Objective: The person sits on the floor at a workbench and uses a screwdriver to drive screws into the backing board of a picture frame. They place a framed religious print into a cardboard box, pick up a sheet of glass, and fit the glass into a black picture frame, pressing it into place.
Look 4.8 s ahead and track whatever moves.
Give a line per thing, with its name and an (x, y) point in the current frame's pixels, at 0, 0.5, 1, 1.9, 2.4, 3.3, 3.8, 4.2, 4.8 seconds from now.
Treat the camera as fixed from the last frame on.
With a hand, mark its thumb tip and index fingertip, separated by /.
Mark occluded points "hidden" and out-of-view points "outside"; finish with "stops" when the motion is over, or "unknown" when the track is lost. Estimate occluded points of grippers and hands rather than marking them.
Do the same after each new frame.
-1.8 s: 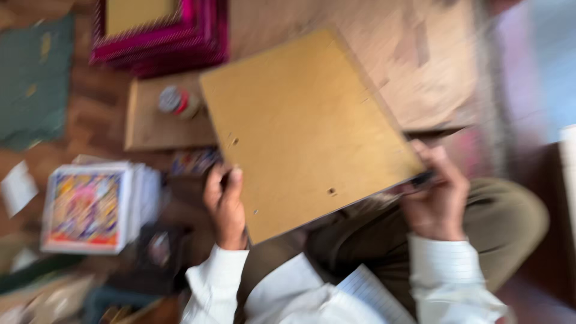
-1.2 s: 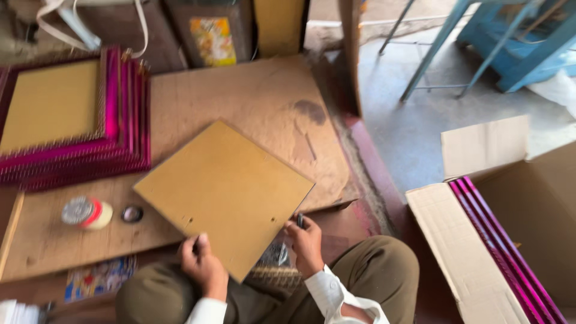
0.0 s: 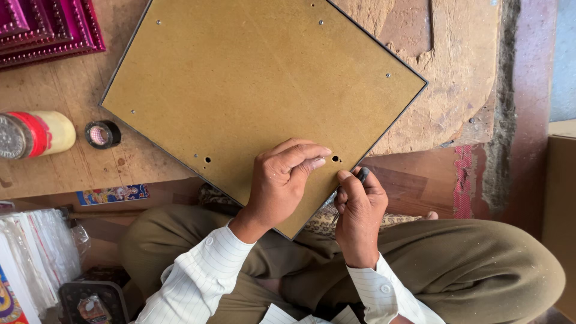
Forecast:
black-handled screwdriver: (359, 177) (356, 179) (364, 176) (353, 176) (354, 176) (353, 175) (354, 174) (358, 167) (366, 163)
small metal screw: hidden (334, 160) hidden hidden hidden (338, 160) (339, 155) (339, 151) (341, 148)
left hand: (318, 157)/(325, 150) (323, 159)/(330, 152) (313, 157)/(324, 150) (333, 163)/(336, 159) (335, 165)/(337, 162) (335, 162)/(330, 160) (334, 156)/(331, 154) (331, 152)/(331, 148) (336, 147)/(335, 148)
right hand: (344, 173)/(345, 172) (345, 173)/(341, 170) (350, 170)/(351, 171) (343, 170)/(341, 169) (344, 170)/(340, 169) (344, 170)/(340, 169) (342, 169)/(340, 169) (345, 161)/(343, 158) (349, 151)/(348, 160)

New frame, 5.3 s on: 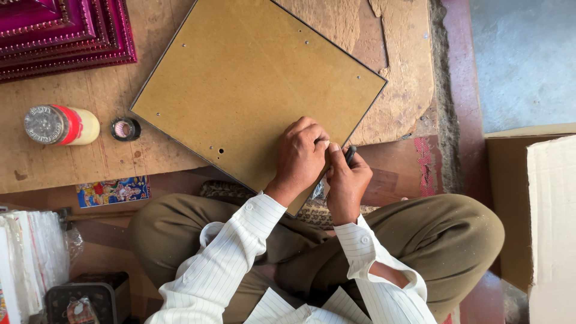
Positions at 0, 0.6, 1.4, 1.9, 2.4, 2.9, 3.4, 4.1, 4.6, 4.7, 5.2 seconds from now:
black-handled screwdriver: (349, 156) (352, 156) (386, 167) (366, 160) (363, 160) (364, 159) (358, 158) (359, 159) (369, 157) (371, 156) (365, 146)
left hand: (325, 141)/(322, 142) (326, 141)/(322, 143) (328, 139)/(326, 139) (334, 145)/(332, 138) (336, 146)/(334, 141) (336, 145)/(333, 141) (332, 139)/(333, 140) (330, 140)/(335, 140) (330, 140)/(336, 139) (329, 138)/(336, 136) (333, 140)/(340, 141)
right hand: (336, 144)/(333, 152) (337, 147)/(336, 152) (388, 161)/(400, 153) (369, 162)/(384, 155) (365, 161)/(379, 156) (364, 161)/(377, 156) (364, 165)/(379, 146) (366, 164)/(377, 147) (363, 152)/(375, 153) (362, 157)/(372, 154) (380, 163)/(360, 143)

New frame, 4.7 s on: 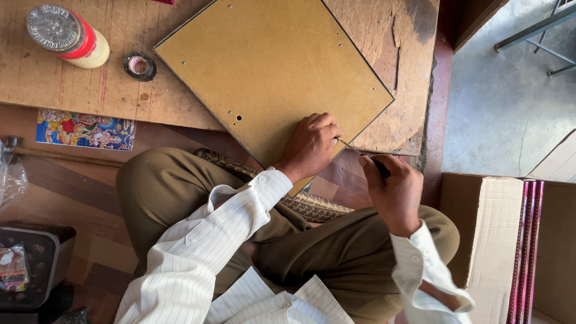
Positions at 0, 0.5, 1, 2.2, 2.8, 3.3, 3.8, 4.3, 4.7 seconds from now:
black-handled screwdriver: (369, 159) (363, 150) (371, 155) (364, 142) (361, 140) (361, 137) (374, 136) (358, 131) (369, 129)
left hand: (331, 137)/(338, 137) (335, 139)/(340, 142) (333, 140)/(341, 143) (336, 142)/(342, 141) (334, 138)/(341, 137) (338, 138)/(343, 138) (352, 139)/(350, 138) (351, 139)/(350, 133) (352, 137)/(354, 131)
right hand: (362, 158)/(369, 158) (373, 168)/(360, 147) (372, 151)/(367, 152) (368, 146)/(367, 149) (369, 151)/(365, 142) (363, 138)/(365, 133) (373, 115)/(377, 121) (363, 133)/(361, 112) (363, 125)/(372, 121)

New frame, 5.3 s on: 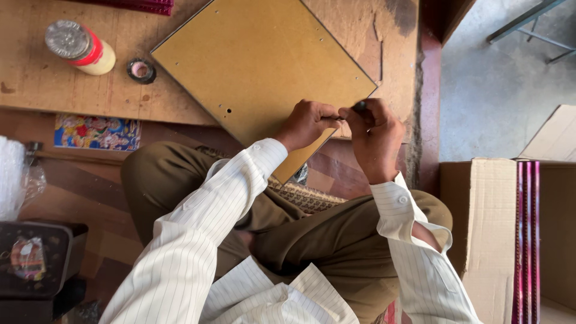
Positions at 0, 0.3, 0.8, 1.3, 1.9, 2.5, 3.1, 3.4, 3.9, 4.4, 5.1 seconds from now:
black-handled screwdriver: (353, 111) (346, 112) (348, 115) (350, 118) (347, 120) (348, 119) (348, 117) (346, 118) (348, 120) (351, 116) (348, 165)
left hand: (339, 125)/(341, 117) (338, 125)/(334, 121) (339, 128)/(339, 122) (336, 128)/(339, 122) (337, 129)/(338, 124) (339, 128)/(341, 122) (338, 128)/(338, 123) (338, 128)/(337, 125) (340, 129)/(340, 124) (337, 122)/(342, 113) (312, 136)/(318, 129)
right hand: (345, 111)/(358, 110) (350, 112)/(354, 97) (349, 118)/(357, 98) (346, 115)/(356, 114) (349, 114)/(353, 110) (351, 117)/(353, 112) (347, 114)/(354, 100) (350, 117)/(347, 105) (350, 116)/(353, 111) (354, 111)/(358, 103) (352, 132)/(351, 131)

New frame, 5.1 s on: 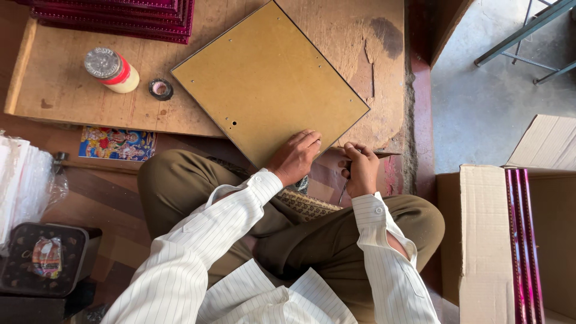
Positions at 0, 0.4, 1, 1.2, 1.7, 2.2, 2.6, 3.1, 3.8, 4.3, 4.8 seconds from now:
pink-framed religious print with brown backing: (270, 90) (275, 93) (286, 98) (300, 62) (341, 109) (280, 107) (272, 85) (324, 68) (284, 140) (286, 152) (296, 163)
black-handled screwdriver: (347, 176) (332, 178) (351, 153) (357, 144) (319, 217) (312, 220) hidden hidden hidden hidden hidden
left hand: (312, 149)/(317, 142) (225, 79)/(217, 70) (229, 48)/(217, 33) outside outside outside outside (207, 107)/(224, 96) (187, 116)/(207, 119) (187, 116)/(206, 121) (197, 120)/(212, 123)
right hand: (349, 145)/(349, 145) (325, 143)/(325, 151) (339, 138)/(340, 141) (349, 133)/(338, 131) (310, 183)/(305, 189) (309, 188)/(307, 201) (361, 154)/(334, 159) (371, 144)/(354, 131) (366, 159)/(350, 154) (371, 161)/(354, 160) (383, 169)/(365, 173)

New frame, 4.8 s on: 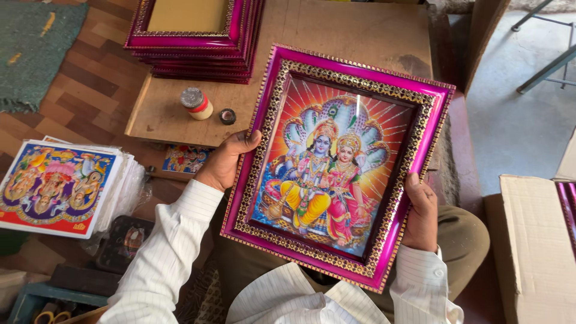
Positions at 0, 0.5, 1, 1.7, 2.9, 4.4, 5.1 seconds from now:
pink-framed religious print with brown backing: (333, 168) (343, 189) (344, 180) (324, 191) hidden outside outside
left hand: (254, 133)/(265, 137) (262, 141)/(276, 147) (259, 135)/(271, 142) (269, 131)/(282, 146) (288, 140)/(291, 140) (273, 150)/(273, 152) (275, 151)/(275, 152)
right hand: (414, 174)/(398, 179) (438, 185)/(421, 196) (433, 184)/(416, 187) (417, 185)/(401, 184) unknown

